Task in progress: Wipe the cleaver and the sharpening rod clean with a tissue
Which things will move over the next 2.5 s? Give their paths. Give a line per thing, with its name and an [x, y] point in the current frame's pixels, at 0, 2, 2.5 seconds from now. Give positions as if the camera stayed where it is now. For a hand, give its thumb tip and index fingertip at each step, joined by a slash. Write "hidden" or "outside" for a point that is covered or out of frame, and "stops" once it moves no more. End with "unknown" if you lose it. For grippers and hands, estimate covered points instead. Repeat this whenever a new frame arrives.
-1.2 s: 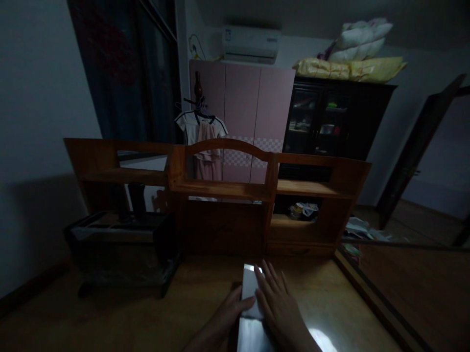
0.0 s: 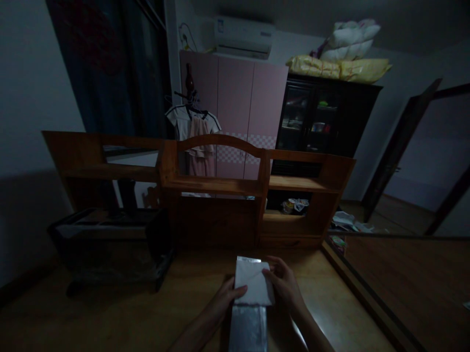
right hand: [267, 269]/[266, 259] [265, 305]/[271, 312] [274, 267]/[274, 264]

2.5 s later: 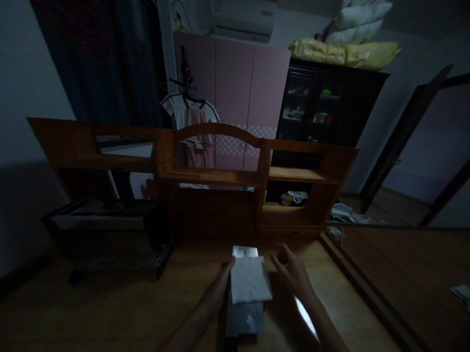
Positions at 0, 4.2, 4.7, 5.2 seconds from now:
white tissue: [250, 280] [242, 301] [237, 258] [244, 278]
left hand: [236, 260]/[247, 265] [230, 257]/[247, 254] unknown
right hand: [273, 257]/[273, 254] [239, 325]/[237, 285] [233, 269]/[235, 247] [235, 298]/[238, 265]

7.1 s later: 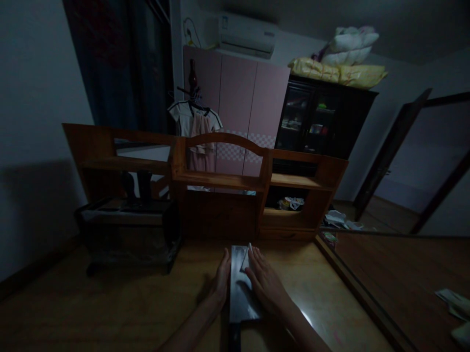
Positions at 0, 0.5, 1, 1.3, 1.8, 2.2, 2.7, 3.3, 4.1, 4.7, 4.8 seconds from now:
steel cleaver with black handle: [241, 297] [237, 292] [241, 292] [244, 293] [246, 291] [240, 292] [242, 295] [241, 293] [239, 294] [244, 287] [244, 287]
white tissue: [248, 260] [243, 279] [255, 304] [259, 322] [254, 321] [247, 279] [250, 256] [242, 283] [242, 284] [244, 319] [246, 320]
right hand: [249, 273]/[250, 250] [237, 309]/[234, 276] [254, 339]/[247, 301] [267, 345]/[258, 317] [263, 343]/[255, 314] [242, 308]/[237, 277] [248, 268]/[247, 249] [238, 319]/[230, 289] [242, 302]/[240, 270] [254, 340]/[238, 308] [256, 340]/[240, 309]

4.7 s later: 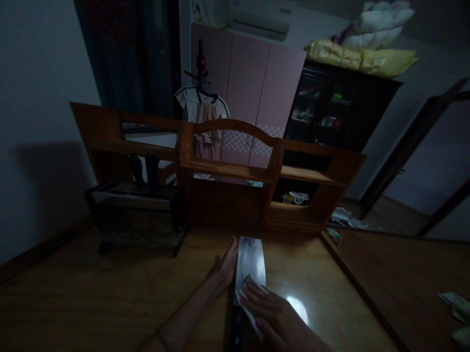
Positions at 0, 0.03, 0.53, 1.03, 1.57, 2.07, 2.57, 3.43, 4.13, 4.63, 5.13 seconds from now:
white tissue: [250, 307] [251, 307] [263, 300] [246, 296] [244, 294] [259, 293] [264, 295] [250, 283] [262, 304] [263, 268] [254, 242]
right hand: [260, 327]/[244, 296] [261, 328]/[246, 297] [273, 336]/[258, 301] [262, 321]/[244, 297] [259, 318]/[241, 297] [271, 324]/[251, 302] [278, 330]/[259, 307] [260, 311]/[244, 287] [276, 334]/[259, 300] [271, 286]/[260, 264] [256, 253]/[251, 236]

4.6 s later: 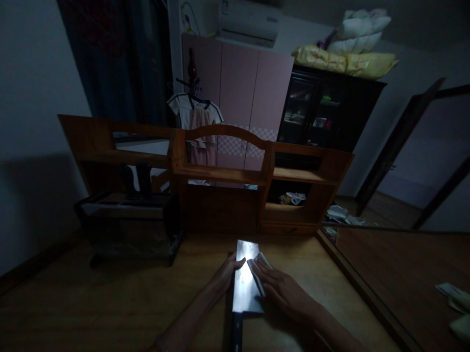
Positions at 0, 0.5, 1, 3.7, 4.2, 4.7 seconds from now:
steel cleaver with black handle: [246, 286] [247, 287] [240, 286] [215, 283] [259, 273] hidden
white tissue: [259, 271] [250, 245] [238, 263] [218, 269] [256, 250] [251, 254]
left hand: [248, 260]/[251, 254] [248, 258]/[250, 248] [228, 241]/[243, 252] unknown
right hand: [267, 289]/[256, 267] [252, 256]/[246, 239] [240, 287]/[231, 261] [229, 283]/[222, 286] [259, 265]/[257, 265] unknown

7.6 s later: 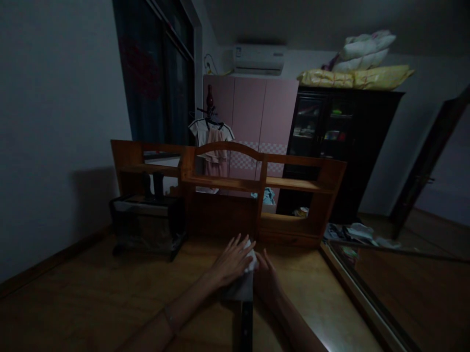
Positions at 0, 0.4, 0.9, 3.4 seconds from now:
steel cleaver with black handle: hidden [244, 287] [244, 282] [237, 299]
white tissue: [250, 257] [254, 255] [254, 246] [243, 252]
left hand: [252, 260]/[256, 243] [260, 257]/[261, 239] [260, 246]/[260, 235] [247, 264]/[250, 249]

